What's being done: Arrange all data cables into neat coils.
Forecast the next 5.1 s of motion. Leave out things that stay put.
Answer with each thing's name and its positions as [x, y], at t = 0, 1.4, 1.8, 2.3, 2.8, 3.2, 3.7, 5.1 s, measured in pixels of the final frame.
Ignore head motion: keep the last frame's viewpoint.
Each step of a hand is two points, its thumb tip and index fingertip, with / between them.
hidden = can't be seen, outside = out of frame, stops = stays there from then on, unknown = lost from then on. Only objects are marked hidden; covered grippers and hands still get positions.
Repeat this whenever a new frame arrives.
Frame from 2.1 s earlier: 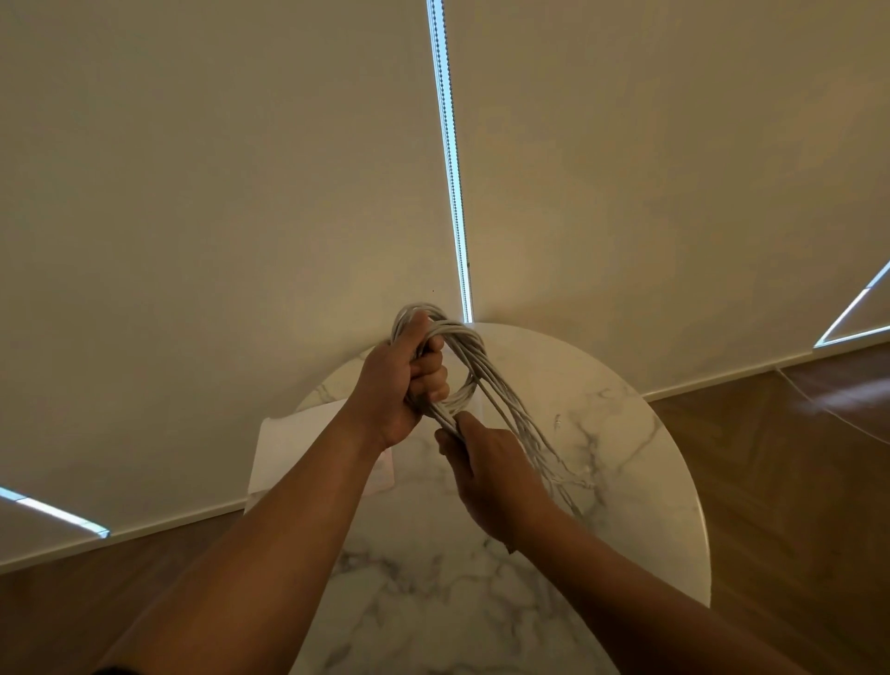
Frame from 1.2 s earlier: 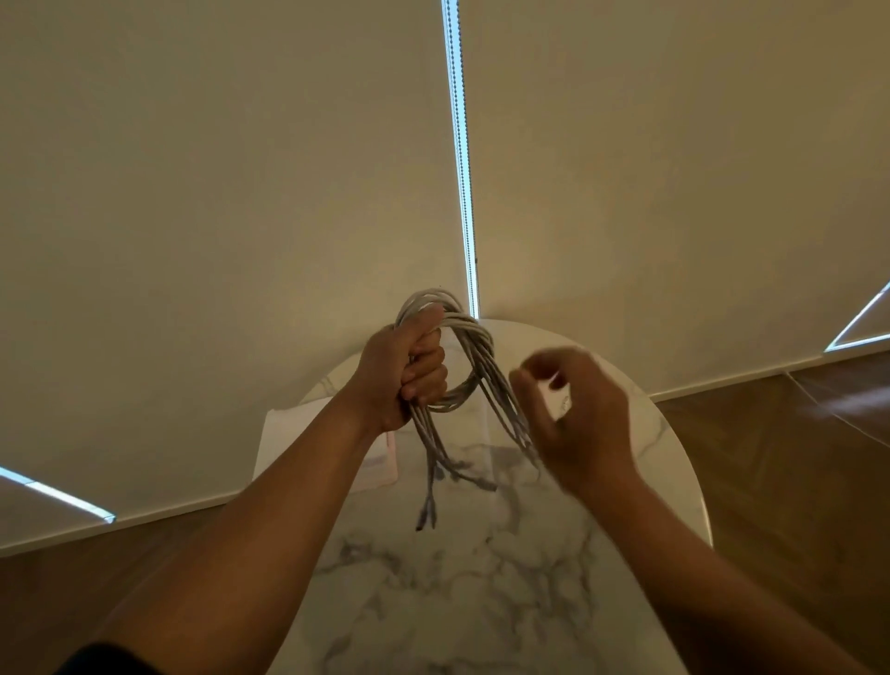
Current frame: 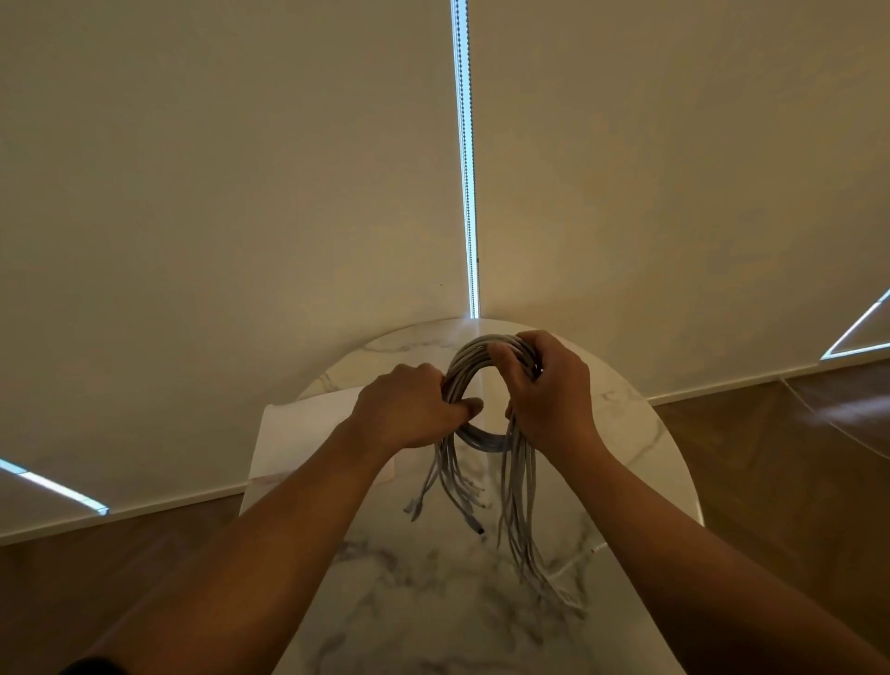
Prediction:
bundle of white data cables: [489, 409] [514, 407] [513, 403] [512, 402] [508, 414] [518, 400] [515, 400] [489, 404]
left hand: [482, 398]/[442, 412] [478, 416]/[467, 401] [496, 416]/[498, 412] [514, 389]/[505, 406] [499, 413]/[498, 411] [495, 397]/[499, 394] [497, 401]/[505, 392] [491, 386]/[492, 402]
right hand: [491, 344]/[505, 348] [524, 348]/[532, 357] [526, 345]/[533, 353] [520, 346]/[526, 354] [516, 363]/[524, 372] [538, 349]/[539, 357] [517, 362]/[535, 357] [487, 372]/[499, 363]

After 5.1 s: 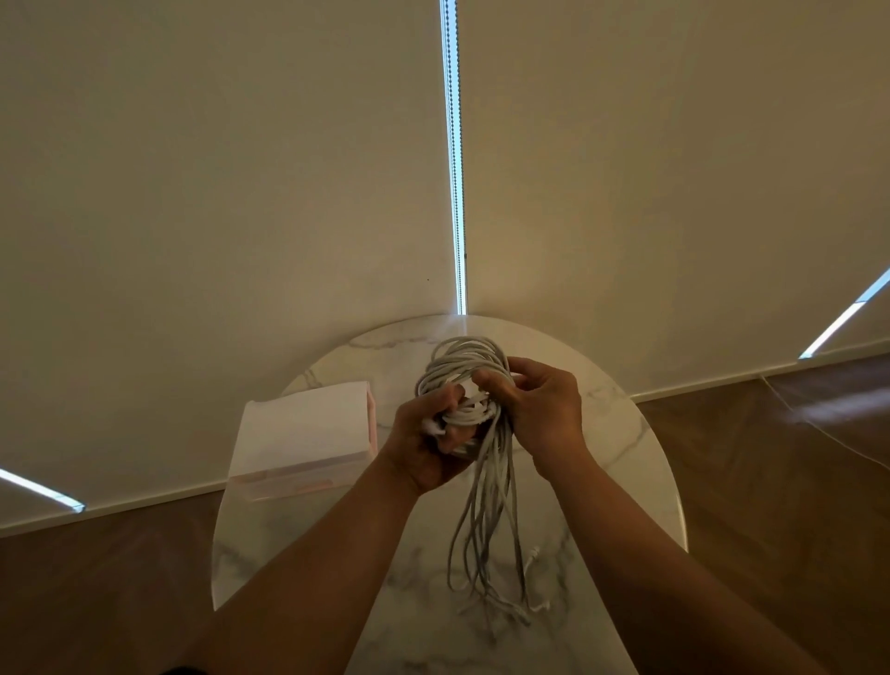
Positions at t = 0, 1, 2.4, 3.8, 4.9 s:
bundle of white data cables: [473, 404] [483, 406] [494, 408] [484, 383] [485, 390]
left hand: [475, 385]/[475, 402] [481, 386]/[507, 390] [474, 449]/[480, 443] [478, 414]/[478, 388] [479, 360]/[486, 392]
right hand: [471, 371]/[483, 361] [483, 372]/[492, 376] [489, 372]/[509, 354] [501, 345]/[495, 347] [498, 341]/[493, 364]

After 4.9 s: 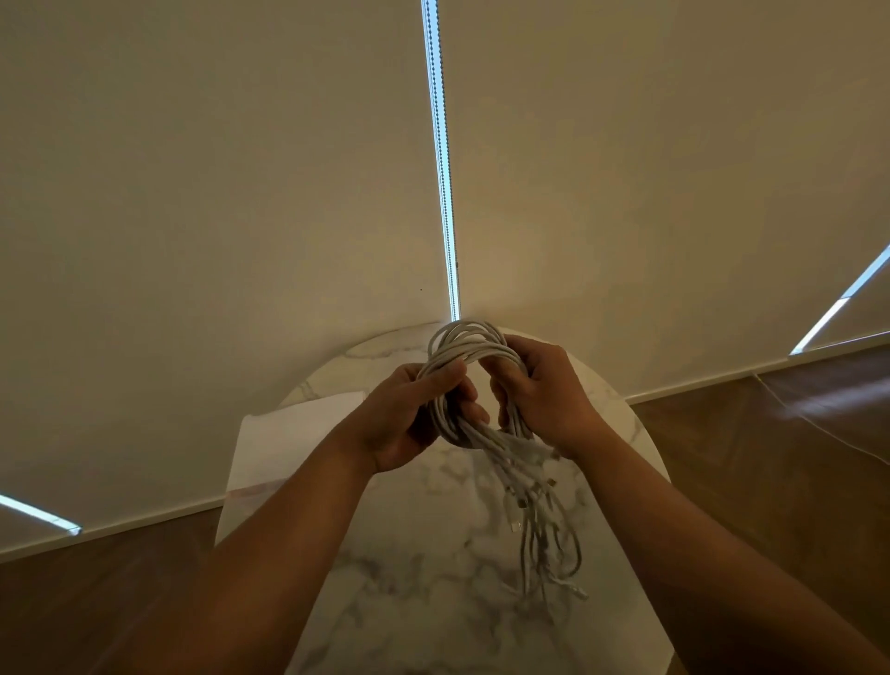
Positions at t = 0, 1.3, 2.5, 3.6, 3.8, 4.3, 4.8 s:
bundle of white data cables: [476, 395] [425, 338] [460, 418] [455, 418] [457, 422] [490, 404] [479, 426]
left hand: [468, 365]/[476, 397] [358, 251]/[380, 305] [457, 371]/[489, 379] [411, 323]/[432, 348] [444, 343]/[461, 377] [493, 381]/[513, 404] [478, 380]/[469, 403]
right hand: [487, 347]/[483, 370] [457, 466]/[470, 502] [466, 385]/[453, 383] [453, 531]/[440, 506] [457, 492]/[437, 479] [498, 344]/[481, 327] [479, 386]/[485, 365]

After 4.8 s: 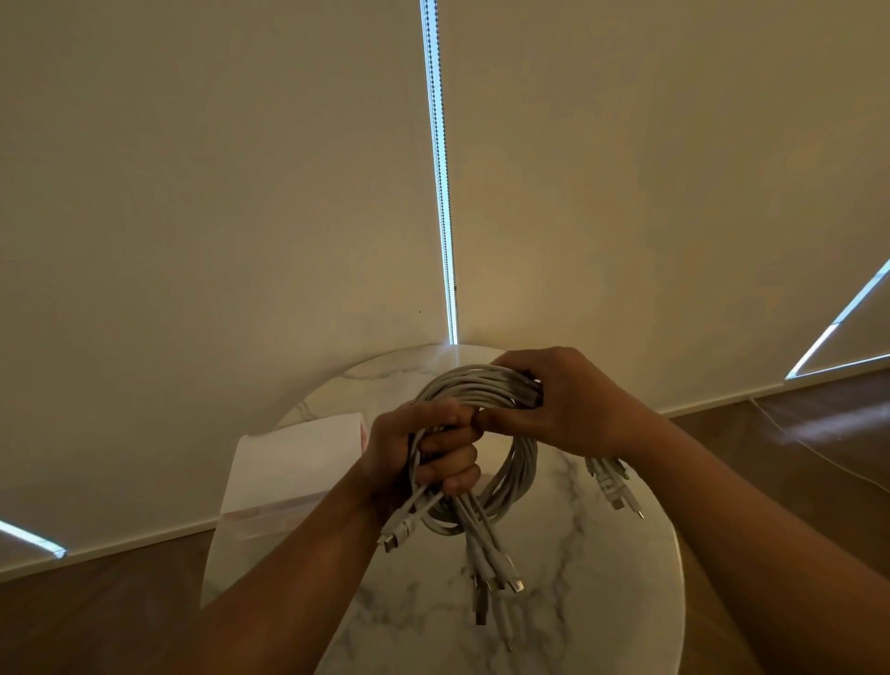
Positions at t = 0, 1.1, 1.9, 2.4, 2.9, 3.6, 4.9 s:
bundle of white data cables: [477, 452] [466, 436] [478, 440] [485, 435] [485, 431] [480, 433] [472, 435]
left hand: [476, 407]/[467, 430] [454, 382]/[440, 414] [461, 404]/[469, 416] [471, 422]/[485, 416] [463, 393]/[468, 416] [462, 402]/[464, 423] [433, 393]/[471, 410]
right hand: [477, 413]/[483, 392] [496, 417]/[515, 415] [505, 416]/[518, 445] [507, 404]/[514, 428] [501, 409]/[517, 425] [524, 386]/[560, 429] [499, 407]/[509, 435]

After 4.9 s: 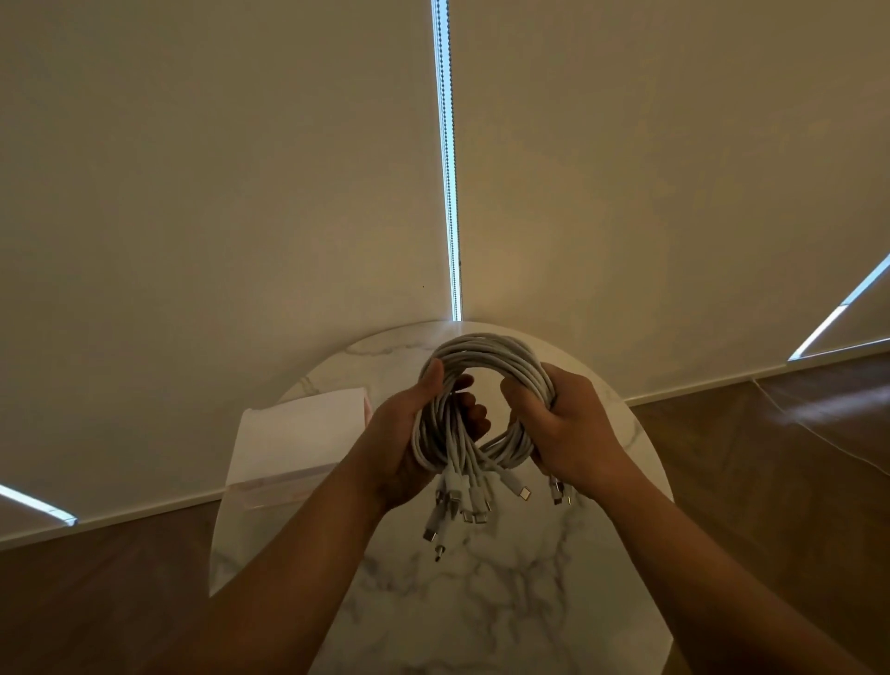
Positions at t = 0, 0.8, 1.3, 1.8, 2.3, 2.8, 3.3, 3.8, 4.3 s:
bundle of white data cables: [480, 408] [478, 428] [481, 448] [433, 471] [432, 478] [436, 465] [444, 453] [468, 451] [503, 441]
left hand: [441, 365]/[479, 383] [428, 374]/[465, 402] [456, 424]/[482, 447] [434, 433]/[445, 443] [427, 443]/[460, 460] [420, 431]/[440, 439] [420, 418]/[440, 419] [441, 411]/[462, 412] [475, 399]/[489, 401]
right hand: [507, 380]/[517, 408] [512, 393]/[492, 428] [492, 432]/[505, 451] [437, 486]/[437, 472] [439, 513]/[445, 480] [464, 496]/[453, 478] [455, 456]/[485, 416] [491, 448]/[467, 463] [511, 460]/[486, 459]

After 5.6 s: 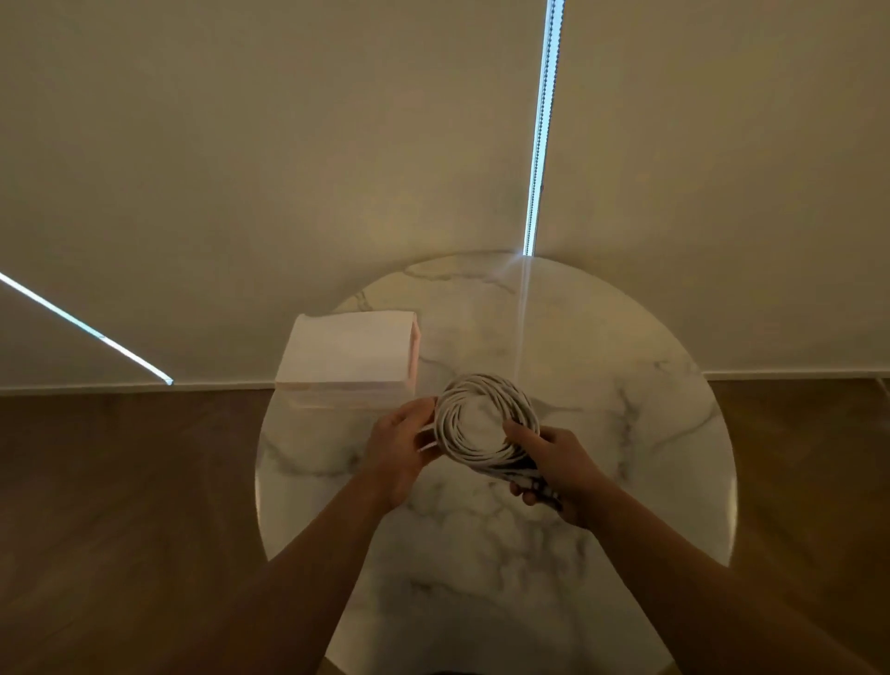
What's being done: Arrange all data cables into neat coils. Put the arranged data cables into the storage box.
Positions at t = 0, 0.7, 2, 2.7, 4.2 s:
bundle of white data cables: [487, 425] [454, 461] [472, 441] [343, 398] [337, 420]
translucent storage box drawer: [342, 394] [340, 392] [337, 418] [333, 439] [336, 426]
left hand: [431, 403]/[448, 404] [323, 397]/[350, 399] [302, 439]/[337, 438] [297, 469]/[335, 469] [304, 464]/[336, 458]
right hand: [503, 425]/[503, 452] [457, 458]/[459, 481] [479, 444]/[481, 462] [351, 395]/[358, 409] [375, 478]/[411, 424]

